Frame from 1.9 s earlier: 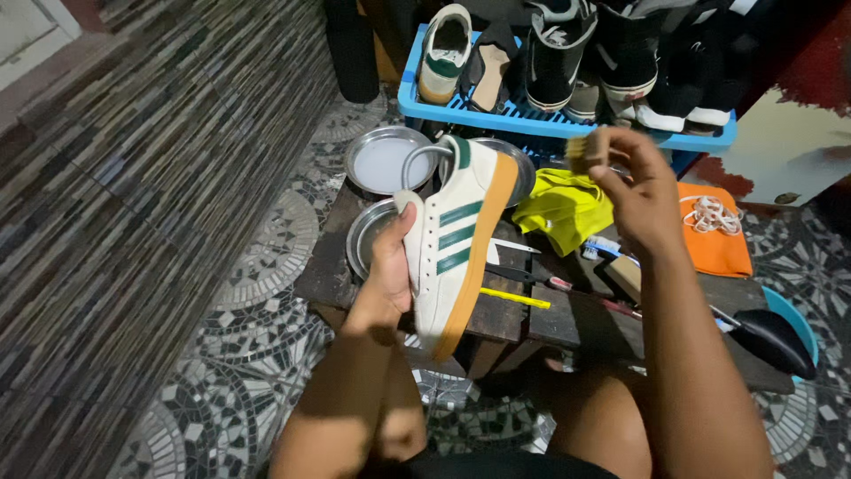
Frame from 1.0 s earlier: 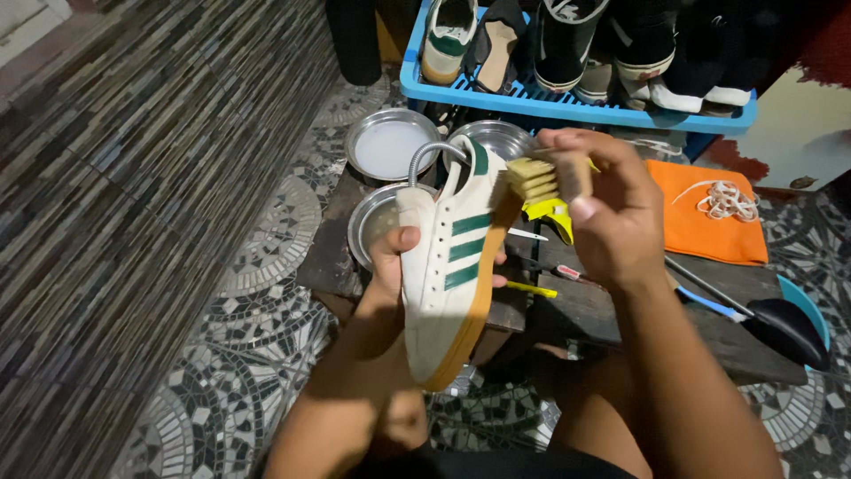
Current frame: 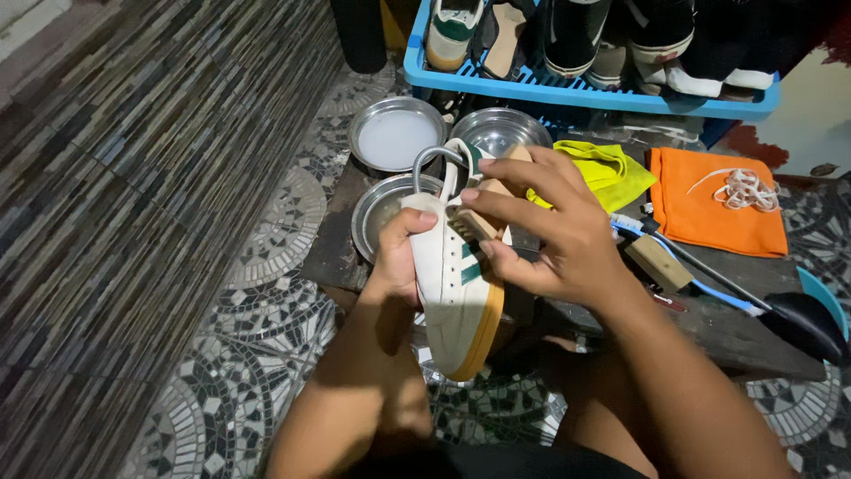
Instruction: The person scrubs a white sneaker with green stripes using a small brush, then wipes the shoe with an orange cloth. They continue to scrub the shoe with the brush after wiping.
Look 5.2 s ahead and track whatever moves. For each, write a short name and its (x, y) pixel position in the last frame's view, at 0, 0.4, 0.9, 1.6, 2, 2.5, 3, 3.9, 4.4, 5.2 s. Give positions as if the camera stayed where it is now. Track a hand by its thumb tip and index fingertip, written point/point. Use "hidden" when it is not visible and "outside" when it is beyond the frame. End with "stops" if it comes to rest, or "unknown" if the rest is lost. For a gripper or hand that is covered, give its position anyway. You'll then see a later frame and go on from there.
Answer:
small wooden scrub brush: (492, 200) (488, 206) (532, 171) (481, 202) (492, 191) (475, 209) (519, 167) (514, 172) (474, 216) (496, 204)
left hand: (429, 220)/(473, 196) (444, 224)/(475, 209) (433, 226)/(457, 197) (439, 216)/(471, 201) (442, 218)/(467, 184) (440, 209)/(471, 196) (442, 221)/(458, 200) (445, 226)/(469, 203) (446, 218)/(468, 224) (441, 223)/(469, 193)
right hand: (483, 238)/(468, 199) (486, 248)/(468, 204) (542, 193)/(539, 142) (473, 250)/(455, 207) (486, 213)/(473, 180) (465, 261)/(448, 217) (508, 191)/(500, 152) (512, 204)/(496, 168) (467, 264)/(440, 232) (486, 242)/(472, 206)

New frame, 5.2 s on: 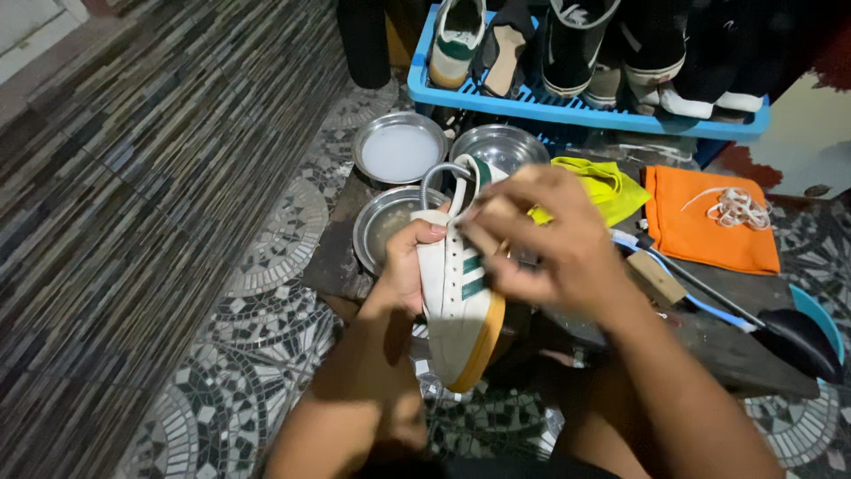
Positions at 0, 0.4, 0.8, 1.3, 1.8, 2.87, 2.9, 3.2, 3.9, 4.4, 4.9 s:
small wooden scrub brush: (495, 216) (499, 202) (519, 185) (480, 214) (511, 194) (504, 185) (516, 182) (503, 191) (513, 208) (532, 192) (512, 195)
left hand: (441, 233)/(468, 205) (430, 230)/(454, 205) (433, 232)/(465, 198) (442, 233)/(472, 222) (433, 230)/(458, 214) (442, 236)/(468, 218) (442, 237)/(465, 216) (438, 235)/(467, 207) (426, 230)/(460, 198) (423, 232)/(462, 204) (431, 235)/(465, 207)
right hand: (485, 252)/(472, 217) (477, 232)/(474, 204) (507, 218)/(499, 181) (469, 255)/(456, 218) (497, 232)/(491, 190) (483, 223)/(480, 187) (498, 212)/(493, 178) (491, 221)/(481, 186) (510, 239)/(498, 203) (526, 220)/(517, 183) (498, 233)/(493, 193)

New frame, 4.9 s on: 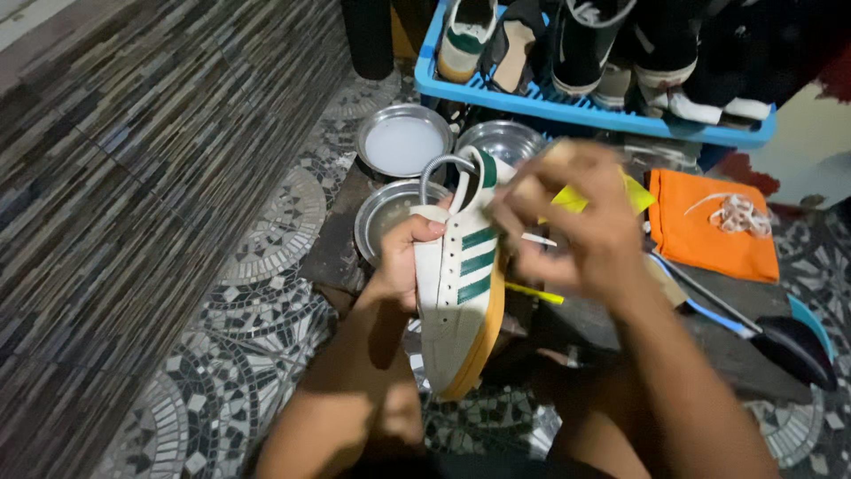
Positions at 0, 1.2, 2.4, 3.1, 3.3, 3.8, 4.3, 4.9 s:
small wooden scrub brush: (524, 193) (537, 188) (573, 181) (538, 192) (507, 214) (511, 211) (485, 233) (544, 187)
left hand: (437, 230)/(471, 203) (445, 234)/(474, 204) (434, 228)/(464, 203) (437, 229)/(467, 202) (437, 230)/(463, 210) (446, 222)/(470, 229) (455, 233)/(480, 222) (441, 223)/(475, 214)
right hand: (507, 230)/(504, 190) (528, 219)/(523, 182) (557, 204)/(557, 170) (528, 214)/(527, 178) (496, 245)/(487, 208) (504, 247)/(498, 207) (473, 285)/(452, 241) (531, 215)/(533, 173)

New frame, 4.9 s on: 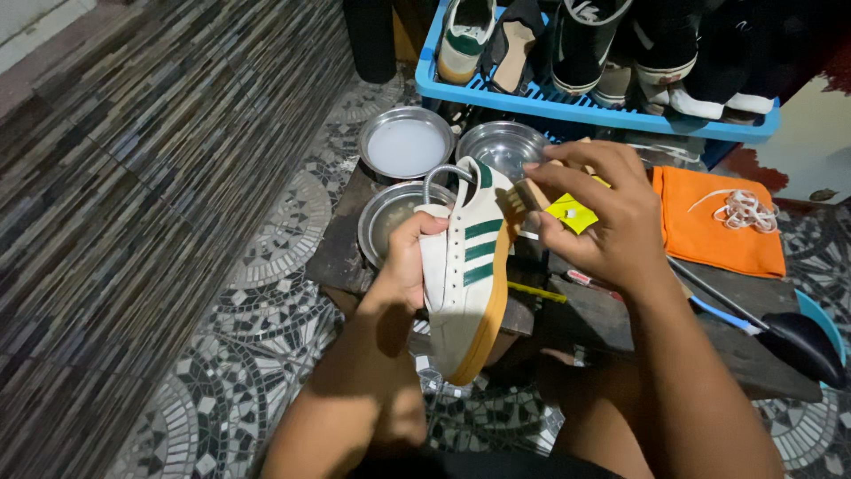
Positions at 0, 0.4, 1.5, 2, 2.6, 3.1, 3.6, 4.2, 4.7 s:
white sneaker with green stripes: (468, 269) (466, 285) (469, 287) (474, 281) (475, 293) (478, 282) (480, 282) (474, 290) (476, 276)
small wooden scrub brush: (543, 186) (492, 222) (498, 218) (540, 181) (505, 221) (551, 178) (540, 189) (495, 234) (533, 191)
left hand: (442, 224)/(476, 214) (455, 229)/(485, 224) (463, 234)/(488, 233) (459, 237)/(486, 215) (459, 241)/(481, 249) (459, 241)/(486, 213) (465, 240)/(487, 215) (470, 230)/(492, 200) (459, 232)/(475, 208)
right hand: (530, 214)/(531, 173) (491, 264)/(475, 226) (485, 255)/(476, 224) (520, 218)/(511, 185) (500, 248)/(486, 209) (537, 205)/(532, 170) (525, 213)/(525, 180) (491, 272)/(471, 234) (520, 223)/(518, 186)

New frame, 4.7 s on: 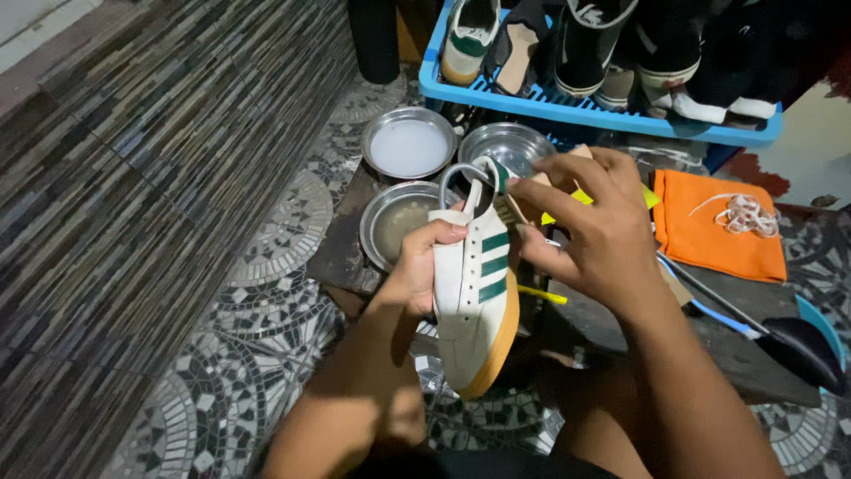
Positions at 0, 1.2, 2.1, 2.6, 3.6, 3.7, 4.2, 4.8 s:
small wooden scrub brush: (535, 192) (567, 192) (559, 180) (546, 180) (533, 194) (553, 179) (512, 222) (560, 177)
left hand: (461, 233)/(477, 209) (454, 231)/(478, 202) (449, 232)/(468, 214) (467, 237)/(492, 209) (460, 242)/(493, 214) (465, 240)/(495, 217) (464, 238)/(495, 216) (458, 237)/(489, 212)
right hand: (522, 223)/(520, 187) (553, 213)/(551, 179) (537, 198)/(536, 167) (524, 210)/(523, 173) (511, 233)/(501, 204) (540, 219)/(528, 185) (480, 274)/(476, 239) (529, 215)/(528, 183)

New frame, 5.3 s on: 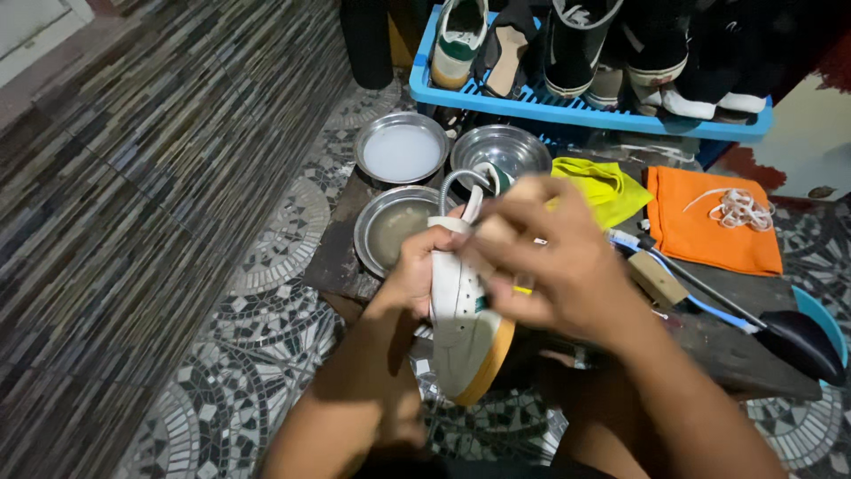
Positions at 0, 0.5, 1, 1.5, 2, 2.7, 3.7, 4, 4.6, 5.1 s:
white sneaker with green stripes: (468, 293) (455, 254) (473, 243) (481, 251) (486, 249) (497, 267) (527, 298) (530, 304) (518, 299) (508, 275)
small wooden scrub brush: (497, 229) (596, 180) (528, 268) (593, 298) (581, 247) (591, 256) stops
orange cloth: (713, 220) (713, 220) (713, 220) (713, 220) (713, 220) (713, 220) (713, 220) (713, 220) (712, 217) (804, 166)
bundle of white shoelaces: (739, 210) (739, 210) (739, 210) (739, 210) (739, 210) hidden (746, 301) (727, 325) stops
left hand: (460, 234)/(485, 217) (423, 225)/(462, 203) (447, 215)/(479, 183) (457, 220)/(488, 189) (462, 221)/(492, 189) (468, 232)/(509, 207) (503, 259)/(544, 222) (508, 264)/(542, 225) (498, 263)/(532, 224) (478, 252)/(503, 195)
right hand: (486, 270)/(465, 242) (591, 190)/(589, 165) (527, 274)/(524, 250) (617, 291)/(618, 285) (588, 259)/(591, 231) (673, 195)/(696, 179) (743, 301)/(732, 293) (754, 263)/(767, 263) (732, 243)/(752, 253) (835, 165)/outside

